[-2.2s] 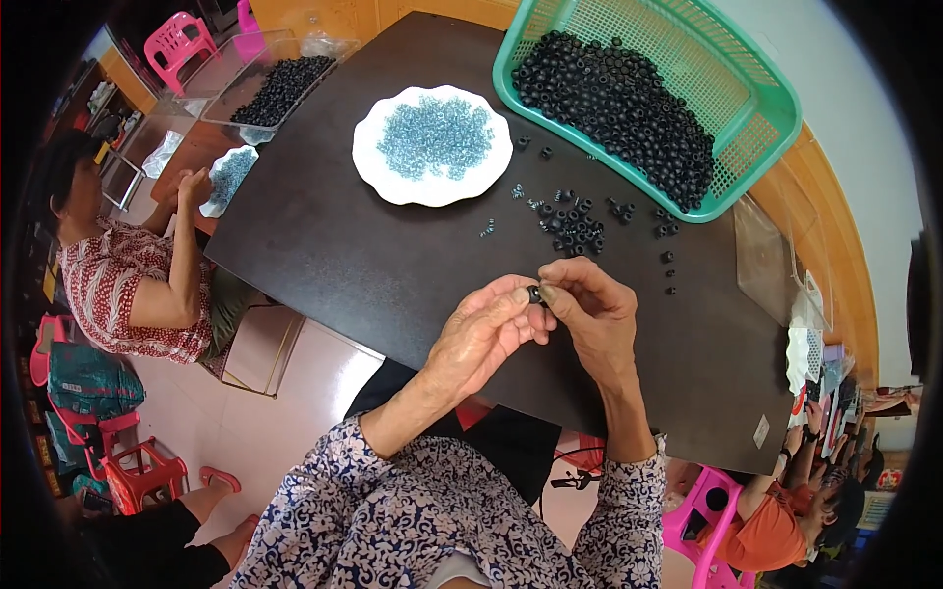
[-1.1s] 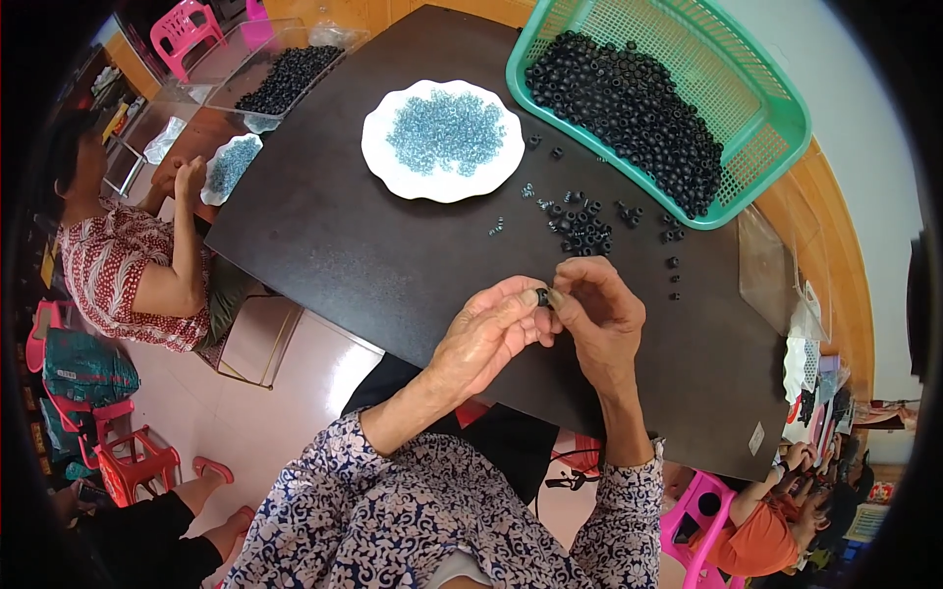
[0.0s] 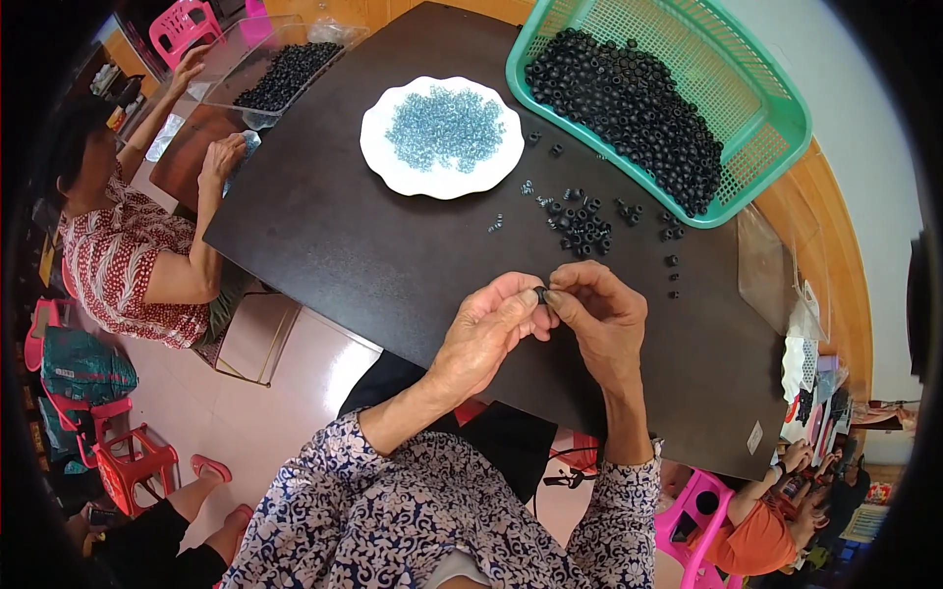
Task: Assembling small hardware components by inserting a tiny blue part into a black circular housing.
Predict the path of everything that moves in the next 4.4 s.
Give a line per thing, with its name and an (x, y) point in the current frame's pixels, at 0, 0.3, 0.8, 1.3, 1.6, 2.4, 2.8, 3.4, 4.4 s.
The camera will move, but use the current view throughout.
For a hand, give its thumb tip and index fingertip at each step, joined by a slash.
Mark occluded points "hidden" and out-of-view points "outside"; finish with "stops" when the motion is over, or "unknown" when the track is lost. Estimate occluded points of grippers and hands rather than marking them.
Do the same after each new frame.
right hand: (553, 298)/(557, 283) (551, 301)/(556, 285) (549, 302)/(544, 284) (551, 303)/(550, 286) (550, 306)/(550, 293) (560, 305)/(564, 295) (566, 303)/(572, 292) (551, 310)/(555, 298) (550, 321)/(554, 308)

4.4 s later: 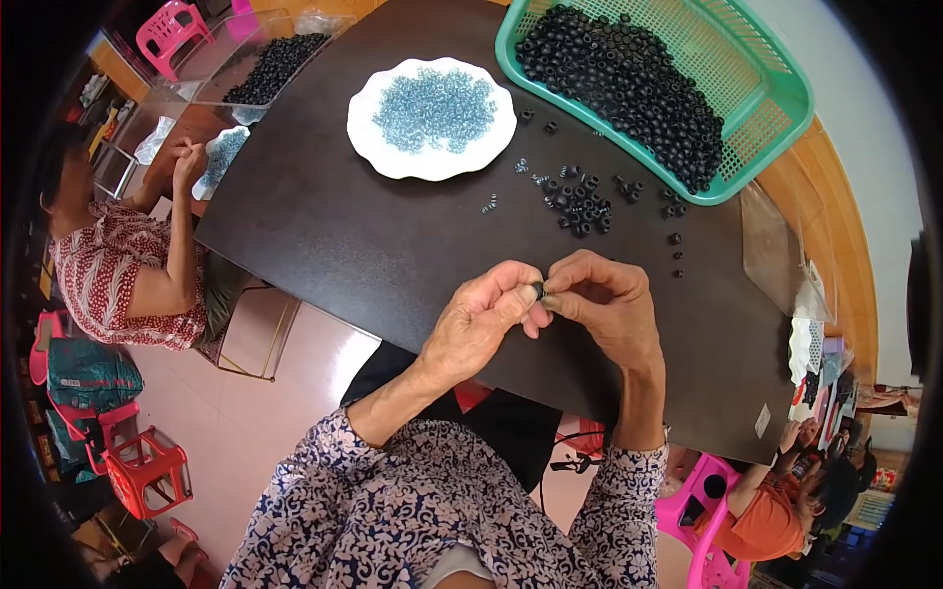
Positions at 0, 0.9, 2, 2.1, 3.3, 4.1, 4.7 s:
left hand: (527, 287)/(546, 286) (522, 274)/(546, 289) (509, 269)/(544, 271) (510, 270)/(545, 271) (521, 280)/(534, 277) (527, 299)/(537, 288) (527, 307)/(534, 297)

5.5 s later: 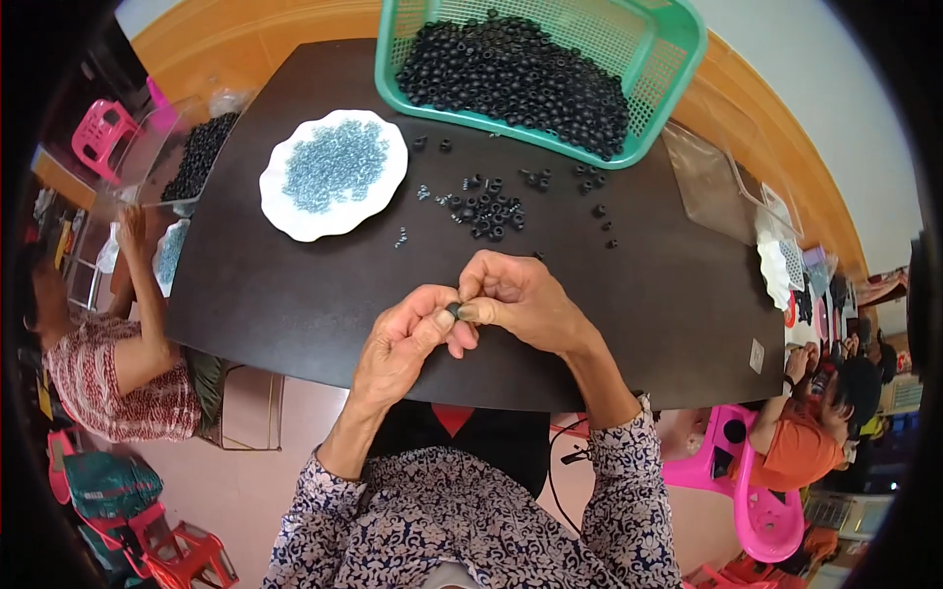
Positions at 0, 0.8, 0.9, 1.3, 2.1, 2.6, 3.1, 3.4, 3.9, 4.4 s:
small black cylindrical piece: hidden hidden hidden hidden (498, 235) (476, 286) (473, 292) (475, 296) (473, 306) (474, 306)
right hand: (463, 306)/(467, 303) (466, 312)/(468, 307) (465, 308)/(470, 309) (550, 199)/(549, 196) (503, 242)/(498, 223) (490, 291)/(482, 273) (483, 304)/(474, 282) (484, 306)/(476, 291) (481, 318)/(474, 300) (481, 314)/(475, 300)

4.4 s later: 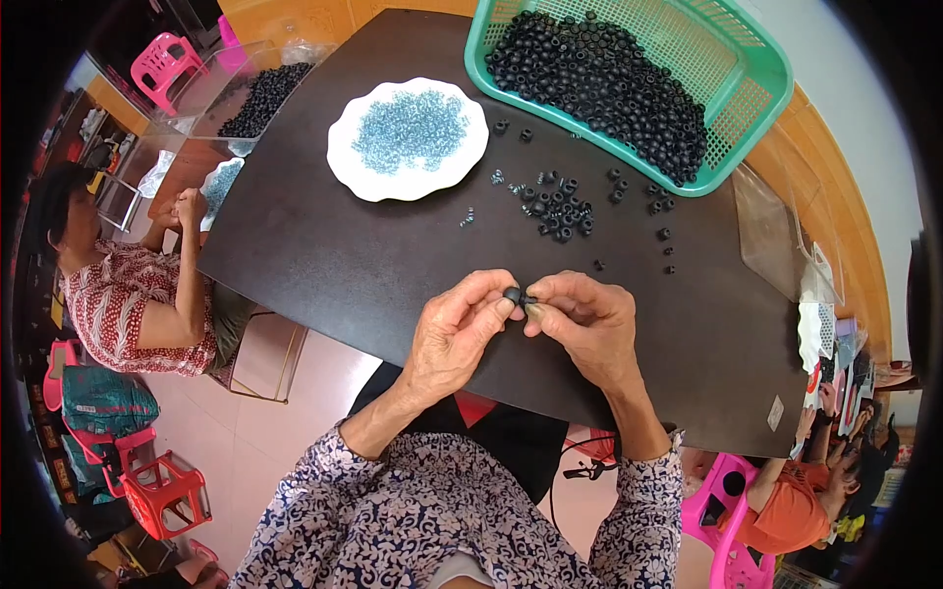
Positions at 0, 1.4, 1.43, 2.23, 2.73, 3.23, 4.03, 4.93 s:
black round housing: (513, 294) (528, 322) (527, 320) (524, 304) (524, 307) (526, 289) stops
left hand: (509, 303)/(516, 289) (514, 315)/(535, 313) (513, 316)/(534, 314) (511, 296)/(535, 288) (512, 299)/(537, 291) (515, 279)/(540, 276) (511, 277)/(537, 292) (509, 281)/(542, 284)
right hand: (536, 309)/(532, 294) (531, 342)/(525, 300) (530, 343)/(523, 300) (526, 315)/(528, 289) (523, 315)/(529, 295) (529, 296)/(532, 281) (530, 297)/(519, 267) (521, 297)/(512, 273)

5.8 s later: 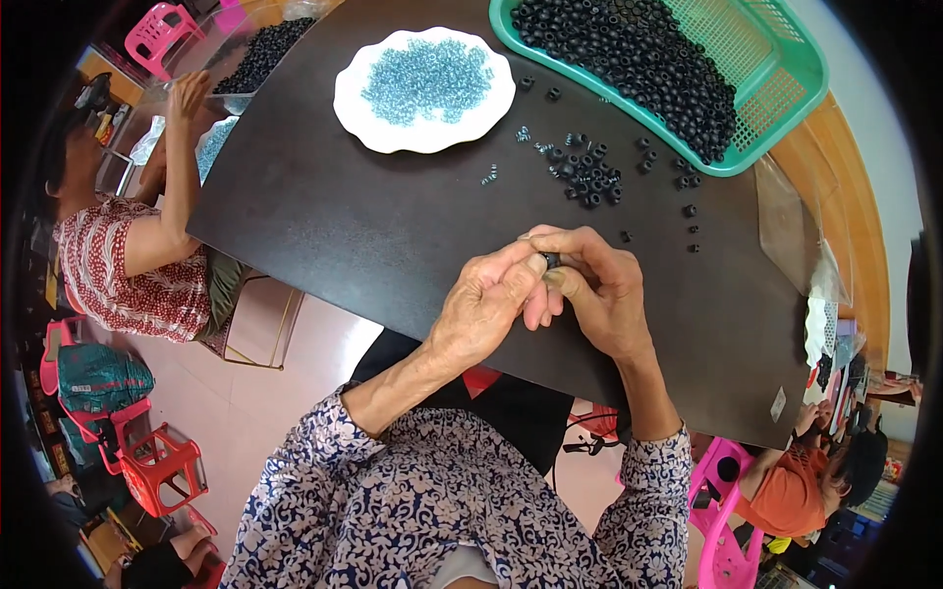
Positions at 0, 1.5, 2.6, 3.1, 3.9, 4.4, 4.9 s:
right hand: (552, 271)/(537, 247) (581, 253)/(574, 240) (586, 261)/(581, 247) (587, 259)/(583, 248) (592, 244)/(598, 232) (566, 274)/(563, 236) (568, 276)/(571, 243)

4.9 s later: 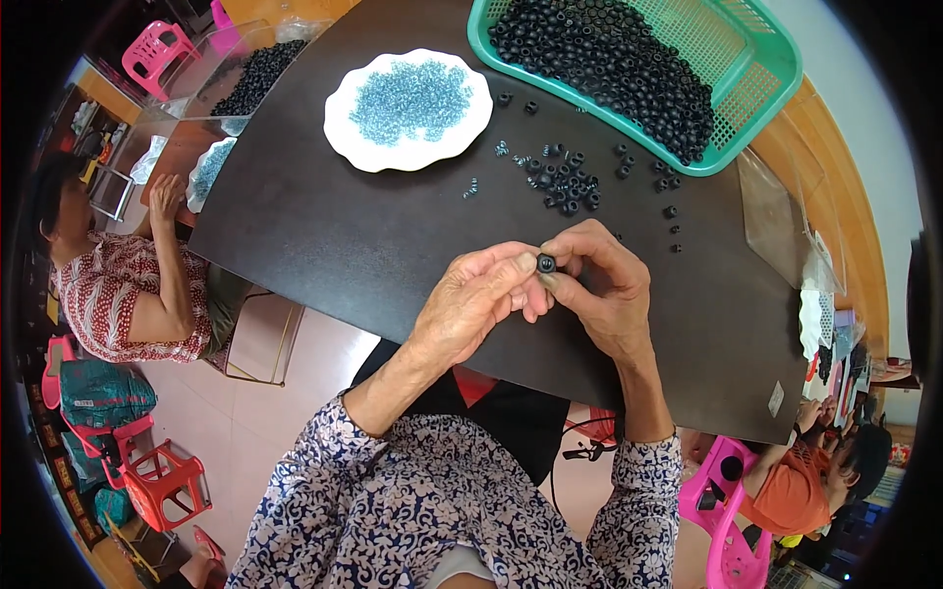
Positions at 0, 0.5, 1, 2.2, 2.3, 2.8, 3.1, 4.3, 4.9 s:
black round housing: (547, 264) (537, 261) (541, 262) (540, 261) (541, 261) (535, 265) (535, 263) (524, 274) (536, 259)
left hand: (525, 254)/(551, 264) (530, 279)/(537, 257) (532, 281)/(537, 261) (521, 245)/(547, 271) (522, 246)/(547, 272) (516, 245)/(539, 269) (516, 247)/(532, 273) (509, 260)/(548, 261) (520, 253)/(547, 254)

